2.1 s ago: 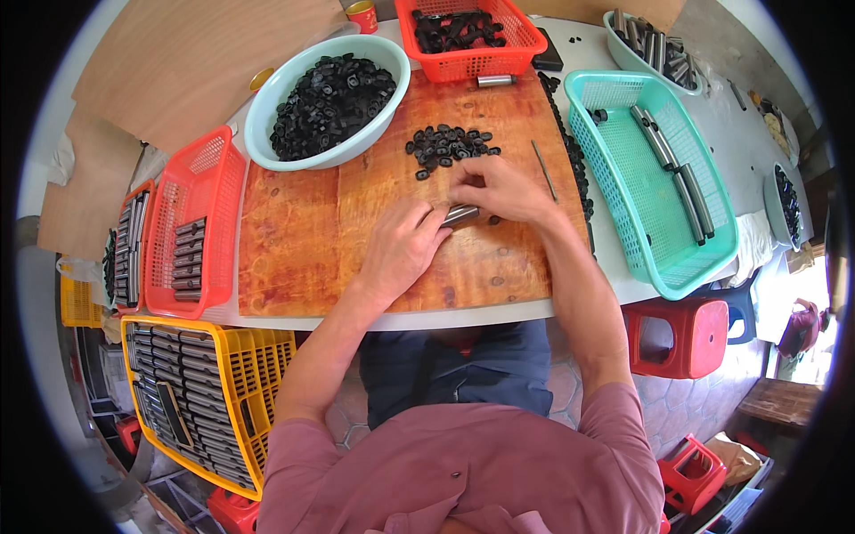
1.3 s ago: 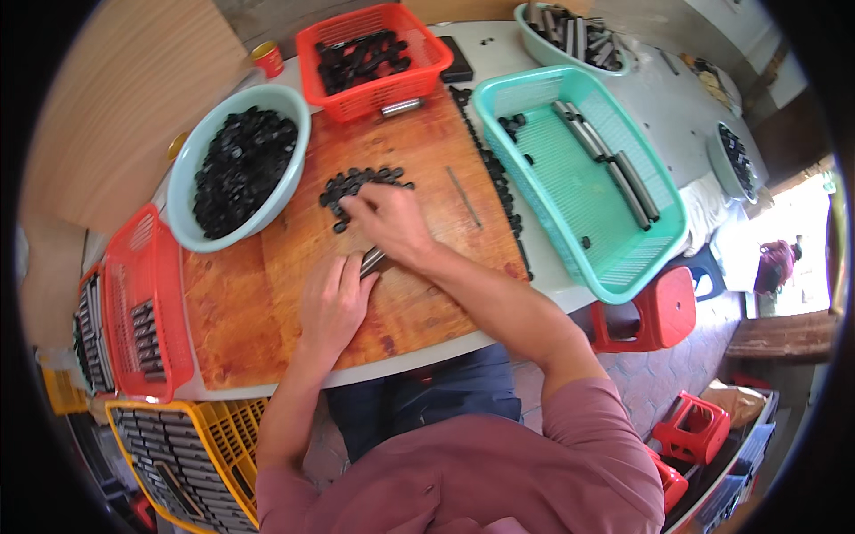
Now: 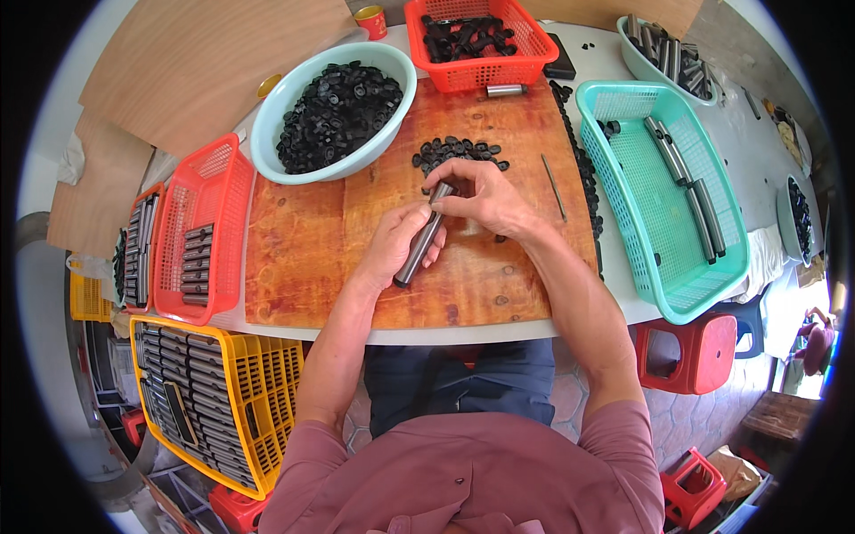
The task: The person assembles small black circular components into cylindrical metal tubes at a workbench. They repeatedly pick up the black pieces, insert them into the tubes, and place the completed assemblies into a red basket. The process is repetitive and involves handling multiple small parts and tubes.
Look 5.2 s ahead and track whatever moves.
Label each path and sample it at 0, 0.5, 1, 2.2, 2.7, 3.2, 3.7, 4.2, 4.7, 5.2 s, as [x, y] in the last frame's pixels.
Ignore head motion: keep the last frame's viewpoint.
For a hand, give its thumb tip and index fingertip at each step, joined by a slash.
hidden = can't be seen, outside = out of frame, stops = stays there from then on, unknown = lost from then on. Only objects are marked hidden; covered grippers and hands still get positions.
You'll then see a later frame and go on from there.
metal tube with black end: [422, 236] [426, 237] [424, 236] [437, 232] [448, 235] [459, 236] [461, 243] [459, 234] [451, 238] [444, 252]
left hand: [426, 204]/[441, 224] [432, 211]/[446, 223] [429, 205]/[441, 221] [443, 244]/[445, 218] [450, 249]/[443, 231] [462, 248]/[450, 236] [469, 256]/[454, 246] [464, 248]/[452, 235] [456, 251]/[447, 237] [453, 253]/[444, 241]
right hand: [436, 206]/[430, 189] [438, 210]/[434, 195] [440, 206]/[436, 193] [464, 226]/[456, 213] [447, 198]/[449, 194] [449, 183]/[460, 186] [453, 190]/[466, 195] [447, 183]/[460, 187] [447, 181]/[457, 188] [441, 188]/[453, 189]

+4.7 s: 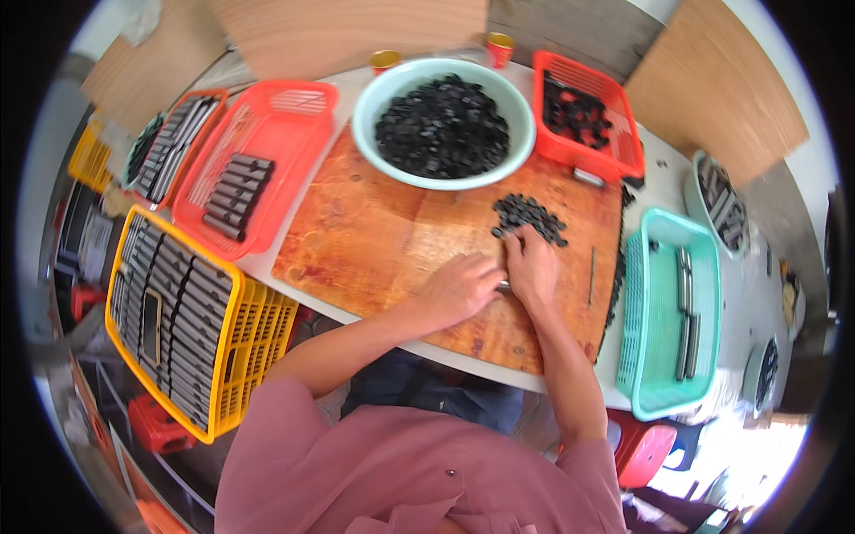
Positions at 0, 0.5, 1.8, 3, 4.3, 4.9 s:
metal tube with black end: [497, 284] [486, 292] [461, 259] [472, 258] [468, 268] [465, 278]
small black oval button: hidden hidden [498, 233] [489, 243] [490, 252] [492, 257]
left hand: [495, 296]/[496, 282] [492, 297]/[491, 284] [477, 233]/[483, 244] [474, 242]/[483, 222] [474, 241]/[491, 247] [485, 255]/[496, 254]
right hand: [512, 234]/[515, 242] [504, 237]/[512, 242] [506, 235]/[514, 245] [487, 255]/[499, 237] [500, 258]/[495, 244] [497, 265]/[496, 242]

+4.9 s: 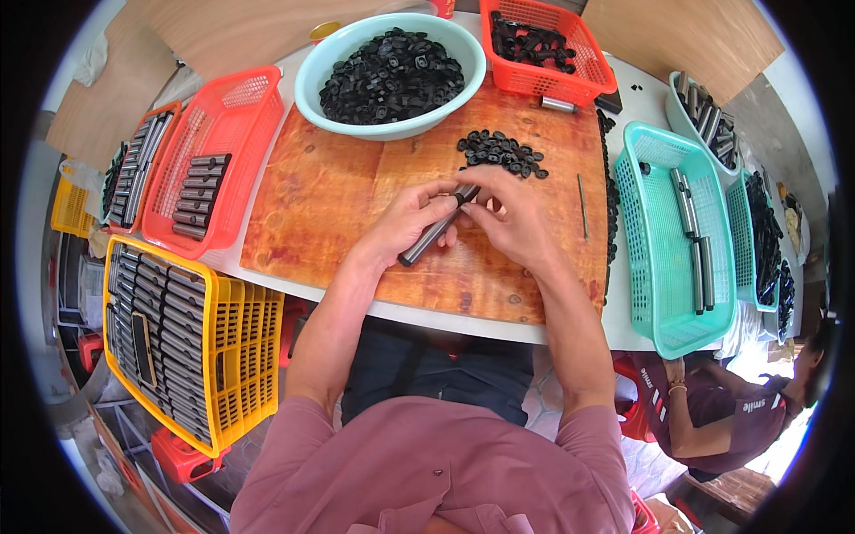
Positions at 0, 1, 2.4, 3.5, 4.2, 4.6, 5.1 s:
metal tube with black end: [438, 226] [439, 225] [468, 211] [464, 240] [443, 216] [438, 221] [446, 228]
left hand: [455, 196]/[470, 195] [454, 199]/[468, 206] [470, 228]/[476, 201] [476, 243]/[470, 226] [442, 182]/[463, 193] [443, 183]/[465, 206] [452, 191]/[464, 208]
right hand: [471, 205]/[464, 177] [465, 203]/[464, 177] [501, 216]/[493, 199] [477, 177]/[482, 180] [507, 153]/[501, 168] [500, 153]/[498, 169] [495, 159]/[495, 169]

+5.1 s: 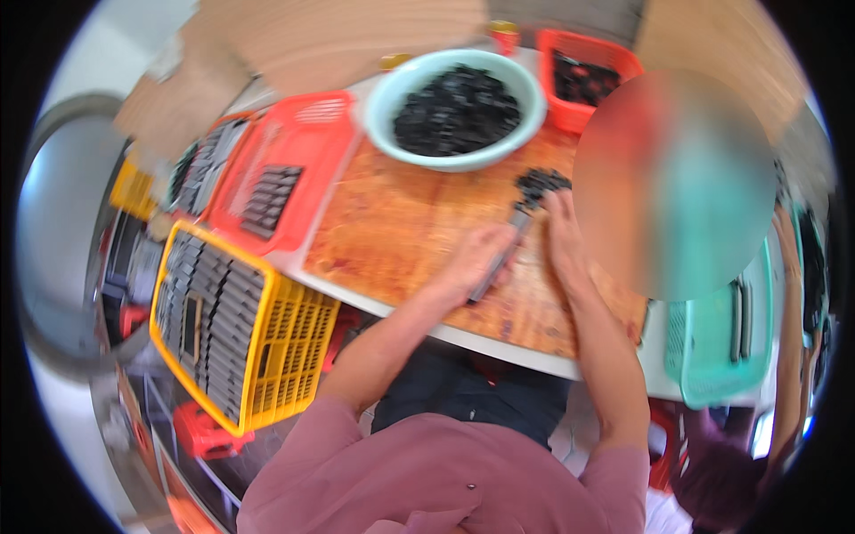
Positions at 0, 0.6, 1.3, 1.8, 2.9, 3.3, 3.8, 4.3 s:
metal tube with black end: [498, 258] [357, 170] [296, 158] [297, 161] [286, 160] stops
metal tube with black end: [730, 250] [730, 250] [730, 250] [730, 250] [730, 250] [730, 250] [726, 240] [732, 212]
left hand: [506, 223]/[517, 241] [373, 173]/[375, 154] [303, 159]/[310, 149] [291, 161]/[305, 153] [336, 112]/[340, 93] [486, 207]/[496, 196] [492, 205]/[500, 196] [492, 207]/[501, 200]
right hand: [548, 196]/[548, 206] [555, 196]/[554, 209] [553, 204]/[556, 217] [547, 205]/[551, 218] [535, 200]/[541, 198] [659, 180]/[660, 182] [724, 254]/[728, 248] [722, 225]/[724, 236]

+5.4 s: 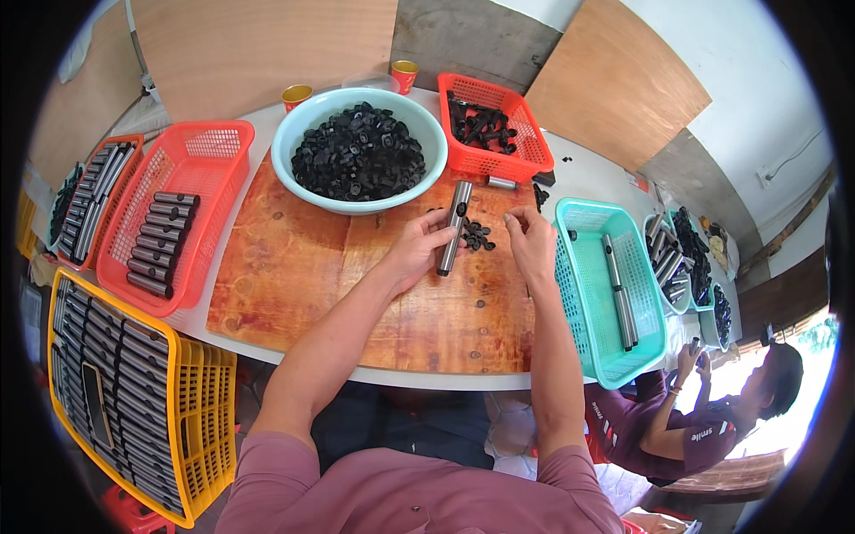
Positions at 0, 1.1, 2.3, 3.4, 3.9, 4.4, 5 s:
metal tube with black end: [454, 228] [435, 222] [434, 220] [432, 219] [436, 223] stops
small black oval button: hidden [448, 264] [454, 262] [454, 262] [447, 260] [460, 263] [465, 259]
left hand: [455, 228]/[461, 215] [434, 218]/[442, 209] [433, 215]/[441, 206] [427, 207]/[440, 205] [429, 210]/[440, 207] [430, 211]/[441, 208] [433, 215]/[447, 211]
right hand: [508, 217]/[511, 217] [452, 262]/[453, 254] [487, 228]/[480, 222] [472, 287]/[475, 277] [452, 264]/[452, 255] [468, 269]/[464, 259] [472, 267]/[468, 254]

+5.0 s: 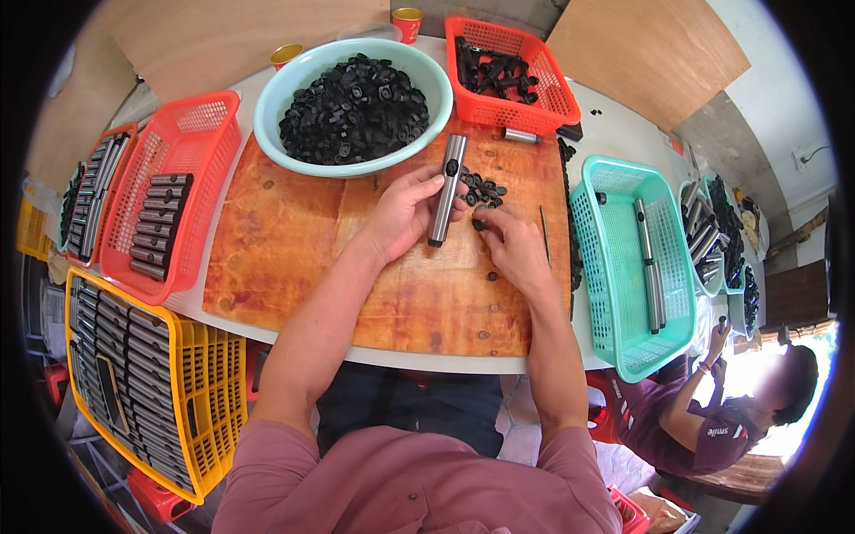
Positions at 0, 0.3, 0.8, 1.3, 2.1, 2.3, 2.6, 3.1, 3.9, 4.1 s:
metal tube with black end: [446, 190] [451, 197] [459, 211] [470, 227] [451, 236] [449, 245] [451, 246] [461, 235] [425, 243] [426, 246]
small black oval button: [478, 224] [478, 227] [494, 209] [485, 209] [486, 206] hidden hidden hidden hidden hidden
left hand: [439, 175]/[456, 169] [444, 182]/[461, 174] [458, 195]/[473, 182] [474, 214]/[488, 193] [464, 203]/[481, 214] [464, 209]/[479, 224] [470, 213]/[478, 233] [473, 221]/[480, 232] [421, 257]/[429, 233] [426, 260]/[432, 237]
right hand: [486, 233]/[483, 218] [483, 237]/[484, 221] [499, 216]/[508, 196] [487, 222]/[496, 202] [484, 217]/[495, 194] [483, 209]/[483, 193] [484, 209]/[483, 191] [496, 204]/[498, 180] [457, 243]/[456, 228] [458, 249]/[460, 234]

